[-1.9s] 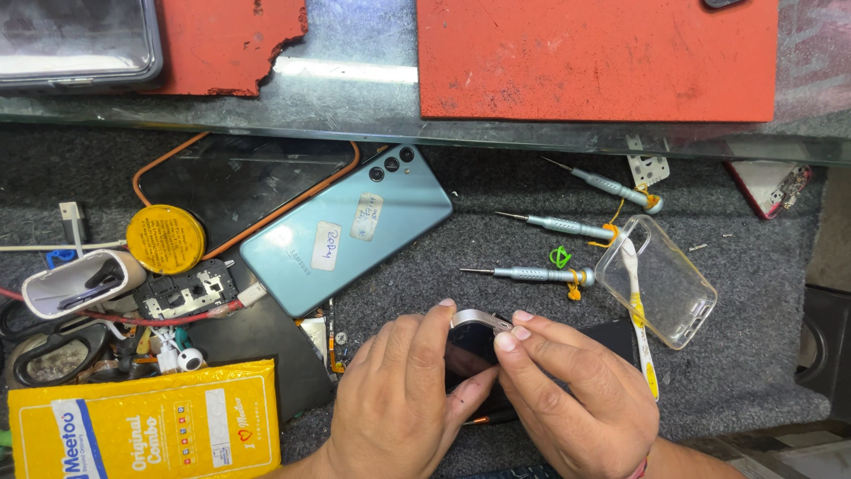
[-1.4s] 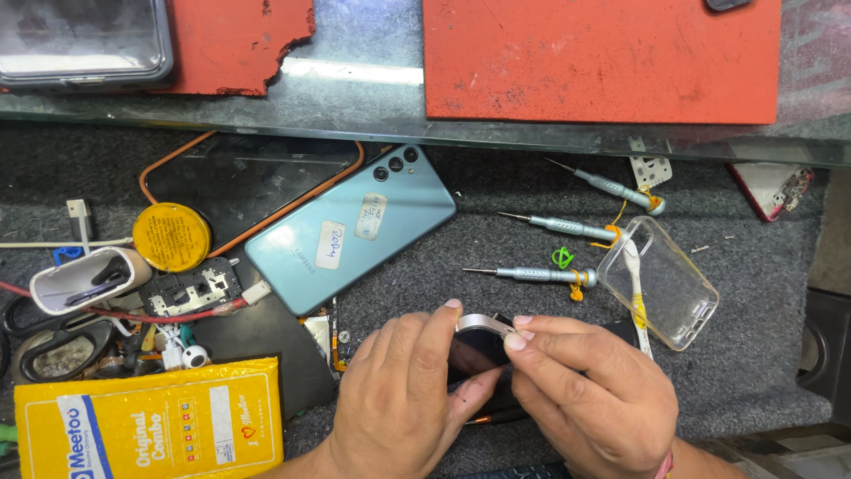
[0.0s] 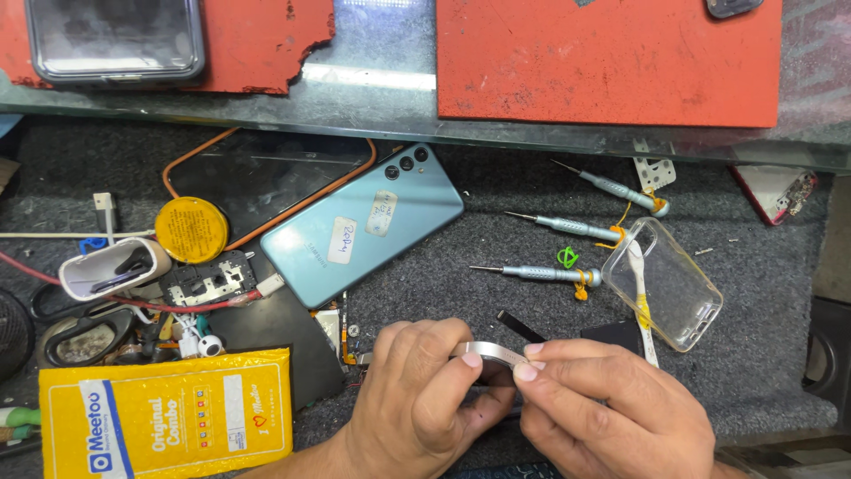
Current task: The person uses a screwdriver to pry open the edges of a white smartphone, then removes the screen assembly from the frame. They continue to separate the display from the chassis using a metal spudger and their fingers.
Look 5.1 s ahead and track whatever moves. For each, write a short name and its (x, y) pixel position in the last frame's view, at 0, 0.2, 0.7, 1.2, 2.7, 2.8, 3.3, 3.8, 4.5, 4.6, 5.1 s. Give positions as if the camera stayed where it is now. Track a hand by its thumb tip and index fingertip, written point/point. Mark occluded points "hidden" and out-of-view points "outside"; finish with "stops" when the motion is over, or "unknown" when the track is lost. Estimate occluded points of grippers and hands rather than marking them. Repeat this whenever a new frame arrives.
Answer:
left hand: (503, 380)/(471, 356) (505, 384)/(473, 371) (503, 376)/(470, 365) (501, 378)/(467, 364) (504, 388)/(460, 367) (501, 379)/(459, 366) (501, 382)/(454, 372) (512, 388)/(457, 381) stops
right hand: (522, 385)/(527, 374) (522, 394)/(530, 386) (514, 380)/(513, 377) (508, 379)/(506, 372) (515, 397)/(538, 389) (523, 398)/(547, 390) (518, 407)/(533, 400) (512, 413)/(525, 402) (511, 418)/(515, 405) (511, 417)/(511, 403) (518, 422)/(512, 403)

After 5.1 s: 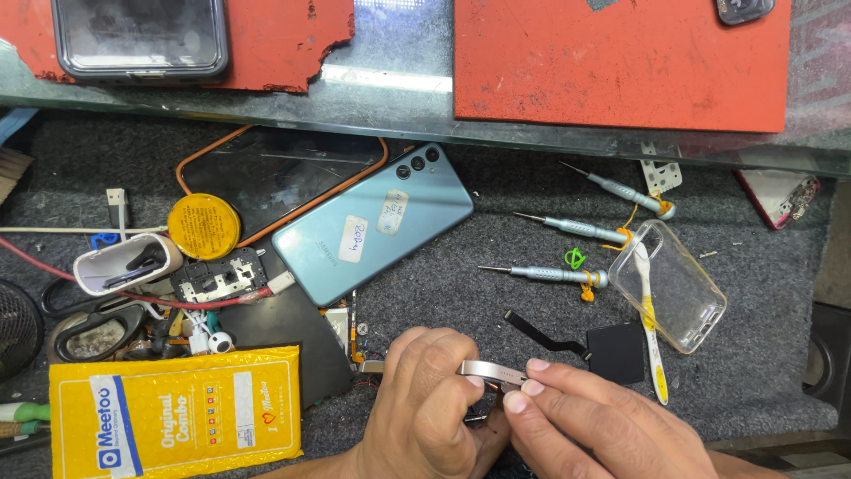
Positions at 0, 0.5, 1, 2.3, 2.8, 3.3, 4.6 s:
left hand: (516, 388)/(467, 383) (519, 400)/(471, 392) (515, 415)/(467, 400) (531, 386)/(477, 411) (532, 385)/(480, 414) (538, 378)/(470, 412) (539, 380)/(459, 413)
right hand: (526, 420)/(520, 400) (521, 429)/(522, 409) (519, 422)/(517, 406) (491, 430)/(511, 420) (501, 434)/(515, 428) (515, 418)/(546, 440) (531, 413)/(586, 460)

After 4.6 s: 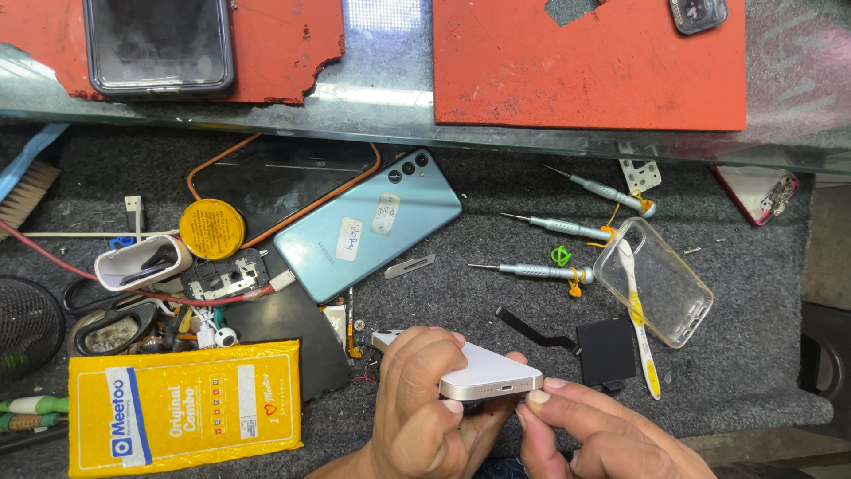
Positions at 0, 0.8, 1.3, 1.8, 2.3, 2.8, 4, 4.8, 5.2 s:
white smartphone: (473, 369) (464, 366) (462, 366) (456, 364) (446, 364) (442, 364) (433, 362) (409, 361) (400, 365)
left hand: (530, 378)/(449, 400) (520, 372)/(426, 395) (518, 370)/(419, 397) (517, 369)/(412, 398) (507, 372)/(395, 398) (503, 377)/(388, 397) (498, 368)/(379, 391) (480, 375)/(391, 390) (474, 378)/(384, 392)
right hand: (525, 411)/(576, 454) (522, 400)/(592, 429) (520, 404)/(587, 421) (524, 404)/(583, 416) (512, 410)/(571, 409) (506, 406)/(565, 409) (498, 403)/(556, 400) (479, 409)/(538, 420) (465, 412)/(524, 411)

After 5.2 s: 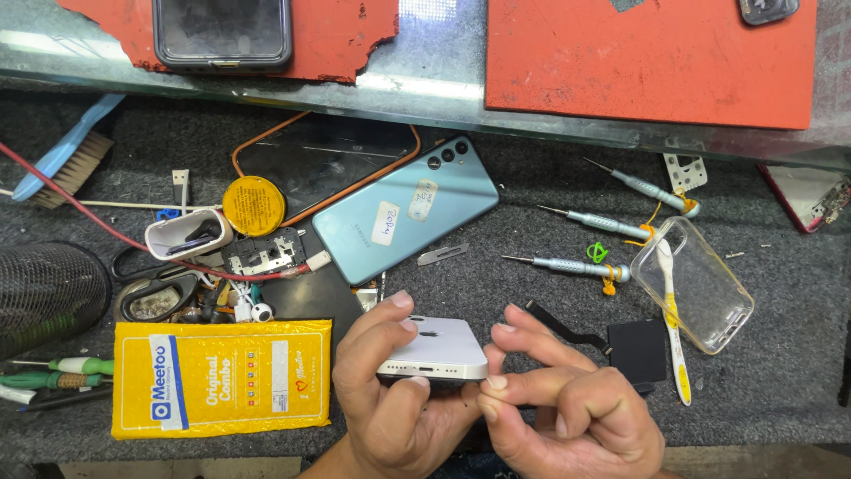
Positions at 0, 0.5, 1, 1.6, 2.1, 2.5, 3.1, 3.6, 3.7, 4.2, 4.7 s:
white smartphone: (433, 350) (430, 350) (425, 354) (449, 352) (453, 363) (455, 370) (457, 355) (449, 339) stops
left hand: (506, 369)/(419, 374) (504, 366)/(407, 376) (499, 366)/(394, 381) (511, 355)/(435, 371) (514, 364)/(439, 386) (519, 377)/(438, 398) (519, 360)/(447, 377) (508, 339)/(434, 340) (512, 340)/(436, 342) (519, 348)/(442, 342) (518, 346)/(443, 356)
right hand: (495, 403)/(557, 405) (492, 396)/(549, 404) (480, 391)/(543, 397) (505, 388)/(571, 425) (501, 406)/(536, 434) (507, 416)/(545, 436) (510, 400)/(571, 461) (558, 311)/(581, 288) (572, 296)/(587, 274) (605, 315)/(611, 298) (687, 303)/(698, 278)

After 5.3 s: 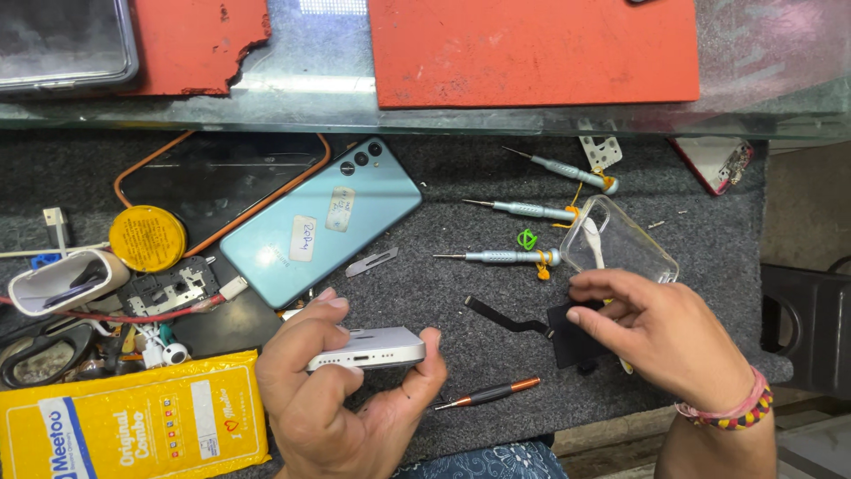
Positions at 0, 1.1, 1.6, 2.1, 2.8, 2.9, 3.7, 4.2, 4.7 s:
white smartphone: (368, 349) (332, 347) (326, 356) (348, 363) (362, 358) (364, 358) (367, 362) (364, 361) (359, 363)
thin metal blade: (372, 261) (372, 261) (372, 261) (353, 265) (461, 368) (442, 378) (429, 377) (424, 376) (415, 377)
left hand: (439, 339)/(348, 366) (399, 330)/(272, 368) (396, 340)/(267, 387) (417, 347)/(321, 383) (425, 342)/(334, 365) (434, 351)/(339, 366) (432, 366)/(339, 379) (428, 358)/(334, 379) (428, 358)/(332, 386)
right hand: (571, 316)/(578, 284) (613, 325)/(625, 304) (562, 320)/(563, 290) (360, 280)/(361, 264) (468, 389)/(493, 383) (441, 400)/(462, 400) (439, 412)/(429, 412) (424, 408)/(432, 418) (413, 404)/(424, 414)

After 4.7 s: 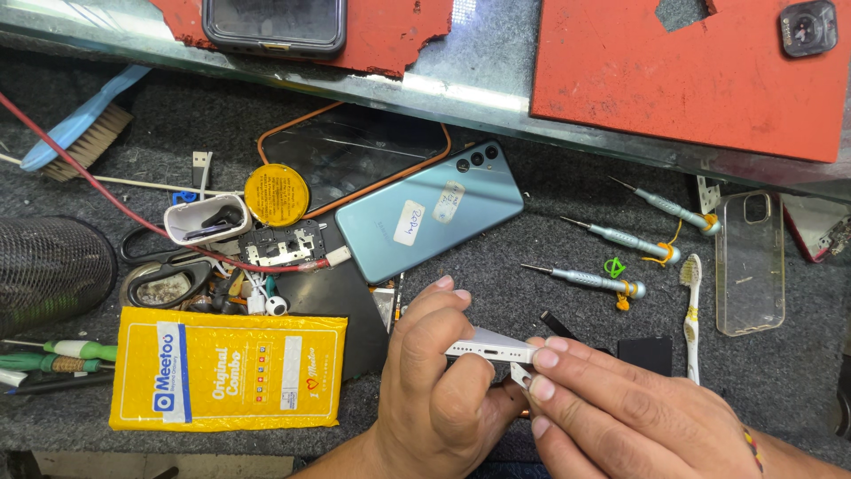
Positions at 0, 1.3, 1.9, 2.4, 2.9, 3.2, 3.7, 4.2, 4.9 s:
thin metal blade: (521, 375) (522, 378) (540, 388) (542, 385) (538, 383) (532, 381) (529, 383) stops
left hand: (542, 358)/(484, 359) (547, 371)/(483, 362) (551, 364)/(481, 368) (554, 363)/(488, 367) (552, 359)/(487, 367) (550, 363)/(481, 369) (548, 363)/(481, 368) (552, 383)/(485, 375) (555, 384)/(485, 377)
right hand: (540, 395)/(552, 406) (554, 416)/(559, 402) (557, 418)/(566, 420) (552, 413)/(573, 420) (548, 392)/(577, 428) (539, 401)/(557, 405) (544, 404)/(553, 389) (544, 403)/(602, 415) (554, 406)/(616, 413)

